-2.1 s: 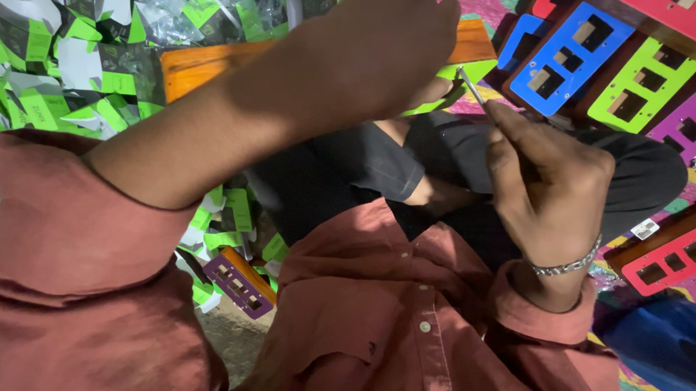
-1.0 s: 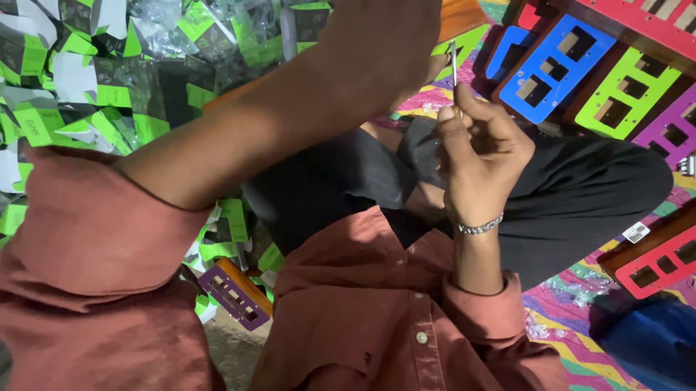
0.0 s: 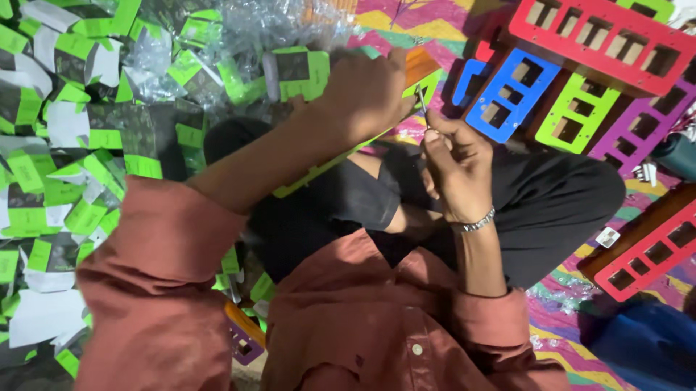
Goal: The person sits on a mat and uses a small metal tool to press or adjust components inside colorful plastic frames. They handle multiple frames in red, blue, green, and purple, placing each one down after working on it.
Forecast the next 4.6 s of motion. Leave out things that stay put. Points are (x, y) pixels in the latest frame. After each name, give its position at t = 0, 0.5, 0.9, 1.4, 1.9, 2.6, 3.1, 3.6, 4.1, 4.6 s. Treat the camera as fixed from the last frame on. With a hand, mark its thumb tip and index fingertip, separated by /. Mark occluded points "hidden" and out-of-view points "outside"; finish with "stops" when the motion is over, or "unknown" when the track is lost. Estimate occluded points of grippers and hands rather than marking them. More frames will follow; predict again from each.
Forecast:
wooden switch box with lime green faceplate: (353, 125) (360, 139) (360, 133) (359, 134) (358, 135) (357, 132) (357, 132) (361, 136) stops
left hand: (409, 102)/(389, 66) (402, 113)/(385, 103) (397, 107)/(382, 101) (400, 112)/(387, 104) (400, 113)/(385, 103) (396, 107)/(378, 99) (399, 106)/(381, 102) (403, 112)/(392, 105) (403, 114)/(393, 105) (404, 111)/(399, 103)
right hand: (433, 133)/(427, 118) (421, 125)/(412, 113) (419, 113)/(410, 100) (417, 117)/(410, 106) (419, 120)/(414, 110) (418, 119)/(411, 103) (425, 119)/(427, 104) (425, 126)/(426, 114) (422, 128)/(419, 117) (420, 124)/(411, 118)

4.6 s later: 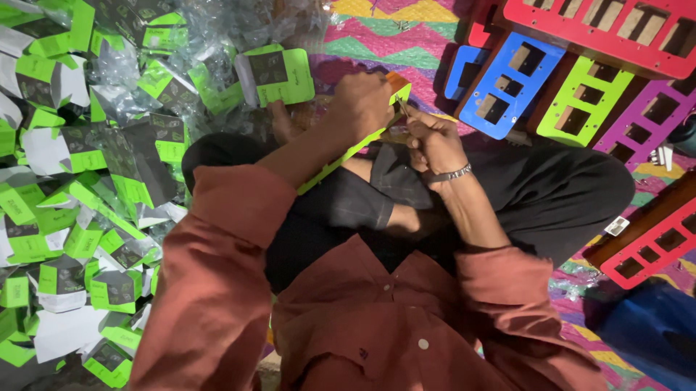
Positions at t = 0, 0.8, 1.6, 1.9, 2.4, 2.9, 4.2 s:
small metal screwdriver: (406, 114) (405, 107) (404, 112) (405, 106) (405, 109) (404, 109) (404, 88)
left hand: (392, 107)/(385, 100) (395, 105)/(385, 98) (388, 108)/(378, 104) (387, 111)/(378, 104) (391, 110)/(382, 100) (390, 111)/(378, 102) (393, 94)/(376, 83)
right hand: (410, 121)/(400, 113) (411, 114)/(396, 105) (418, 115)/(400, 109) (409, 124)/(397, 107) (419, 112)/(402, 110) (415, 110)/(399, 111) (416, 94)/(405, 77)

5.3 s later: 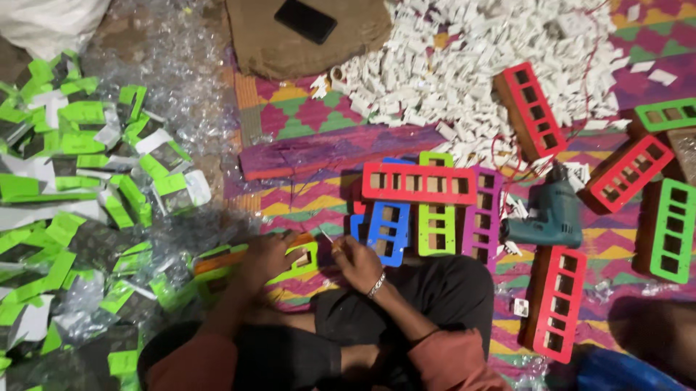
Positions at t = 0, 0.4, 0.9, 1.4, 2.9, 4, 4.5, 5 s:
wooden switch box with lime green faceplate: (257, 266) (258, 265) (272, 279) (277, 282) (281, 285) (290, 285) stops
small metal screwdriver: (329, 239) (327, 249) (330, 256) (332, 263) (339, 268) stops
left hand: (301, 255)/(293, 234) (304, 243)/(295, 224) (315, 261)/(304, 241) (320, 256)/(303, 241) (324, 259)/(307, 240) (328, 263)/(313, 254) (323, 260)/(312, 252) (318, 263)/(311, 254)
right hand: (334, 251)/(338, 245) (332, 254)/(332, 246) (339, 264)/(338, 258) (335, 269)/(334, 261) (344, 268)/(343, 280) (342, 275)/(335, 272) (348, 274)/(339, 260) (348, 287)/(342, 276)

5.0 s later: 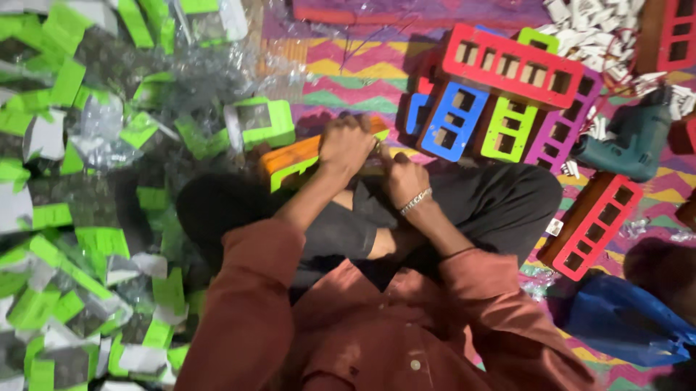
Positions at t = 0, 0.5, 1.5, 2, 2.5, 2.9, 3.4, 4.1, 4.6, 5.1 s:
wooden switch box with lime green faceplate: (325, 153) (324, 153) (322, 154) (295, 152) (298, 148) (309, 140) (311, 137) (313, 136) (303, 149) (305, 146)
small metal screwdriver: (384, 152) (384, 149) (384, 148) hidden hidden hidden hidden hidden (361, 111) (372, 107)
left hand: (361, 137)/(355, 125) (373, 139)/(355, 122) (371, 140)/(354, 124) (353, 141)/(337, 120) (353, 142)/(335, 125) (349, 134)/(340, 119) (351, 139)/(333, 121) (348, 140)/(332, 125) (349, 138)/(341, 128) (355, 136)/(344, 123)
right hand: (388, 168)/(384, 156) (394, 151)/(381, 143) (391, 157)/(380, 149) (365, 155)/(359, 142) (361, 152)/(353, 135) (353, 165)/(354, 141) (360, 126)/(365, 127) (355, 120)/(357, 126) (354, 128)/(356, 110) (359, 118)/(367, 125)

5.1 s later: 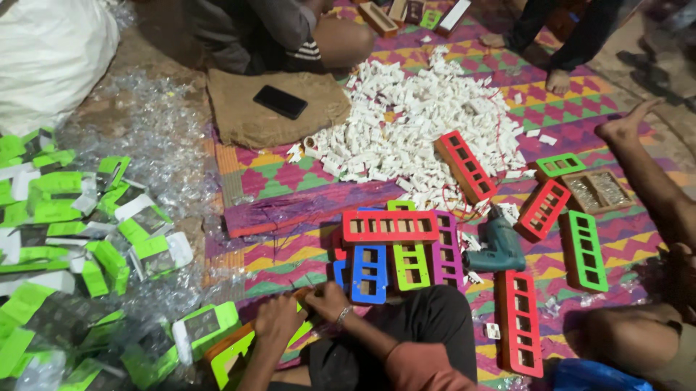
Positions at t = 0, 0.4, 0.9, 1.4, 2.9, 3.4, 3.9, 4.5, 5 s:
wooden switch box with lime green faceplate: (259, 339) (261, 336) (277, 331) (264, 340) (272, 342) stops
small metal screwdriver: (311, 283) (310, 286) (308, 290) hidden (322, 317) stops
left hand: (303, 313)/(291, 305) (305, 313)/(287, 303) (303, 321)/(287, 307) (311, 311)/(304, 294) (317, 312)/(292, 309) (317, 312)/(291, 307) (311, 316)/(296, 311) stops
right hand: (302, 296)/(311, 300) (304, 297)/(307, 301) (299, 307)/(305, 299) (331, 306)/(318, 315) (336, 323)/(322, 317) (334, 323)/(322, 321) (335, 323)/(328, 317) (328, 319)/(325, 323) (329, 318)/(319, 318)

